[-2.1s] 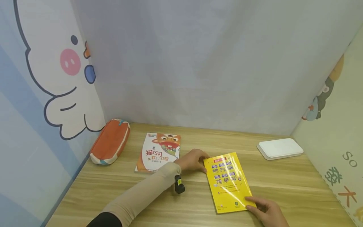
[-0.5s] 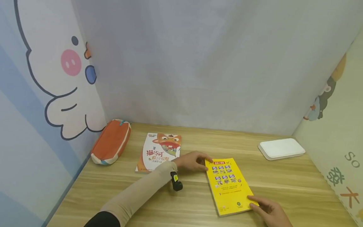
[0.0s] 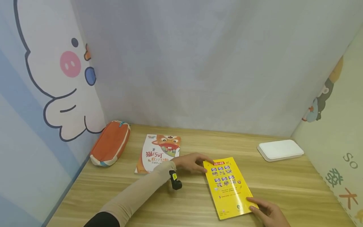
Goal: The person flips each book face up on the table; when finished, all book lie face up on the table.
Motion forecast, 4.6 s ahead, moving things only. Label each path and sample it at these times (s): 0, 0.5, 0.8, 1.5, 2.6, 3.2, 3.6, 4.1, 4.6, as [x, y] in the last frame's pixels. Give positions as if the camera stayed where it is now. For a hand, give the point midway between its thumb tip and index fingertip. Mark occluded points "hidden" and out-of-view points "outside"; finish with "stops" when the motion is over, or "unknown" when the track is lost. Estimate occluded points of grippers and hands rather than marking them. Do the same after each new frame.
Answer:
yellow picture book: [229, 187] [231, 187] [232, 184] [235, 181] [239, 173] [240, 169] [238, 169] [236, 172] [237, 173]
left hand: [207, 165] [207, 163] [207, 158] [207, 158] [207, 154] [207, 154] stops
right hand: [241, 197] [245, 195] [247, 191] [252, 189] [255, 184] [257, 184] [256, 182] stops

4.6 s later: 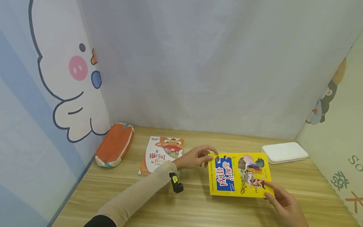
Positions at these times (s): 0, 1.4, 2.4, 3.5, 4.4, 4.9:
yellow picture book: [240, 175] [238, 178] [239, 178] [236, 182] stops
left hand: [212, 153] [212, 159] [211, 157] [211, 160] [210, 173] [211, 193]
right hand: [258, 182] [256, 185] [255, 185] [250, 189] [253, 178] [248, 170]

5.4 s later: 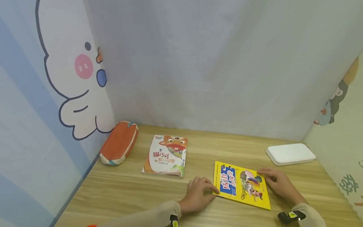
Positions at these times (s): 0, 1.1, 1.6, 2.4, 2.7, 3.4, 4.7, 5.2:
yellow picture book: [241, 185] [236, 182] [235, 182] [233, 177] [231, 173] [226, 164] stops
left hand: [214, 190] [211, 159] [212, 157] [212, 153] [210, 150] [207, 143] stops
right hand: [253, 171] [251, 199] [247, 200] [244, 195] [242, 191] [236, 179] stops

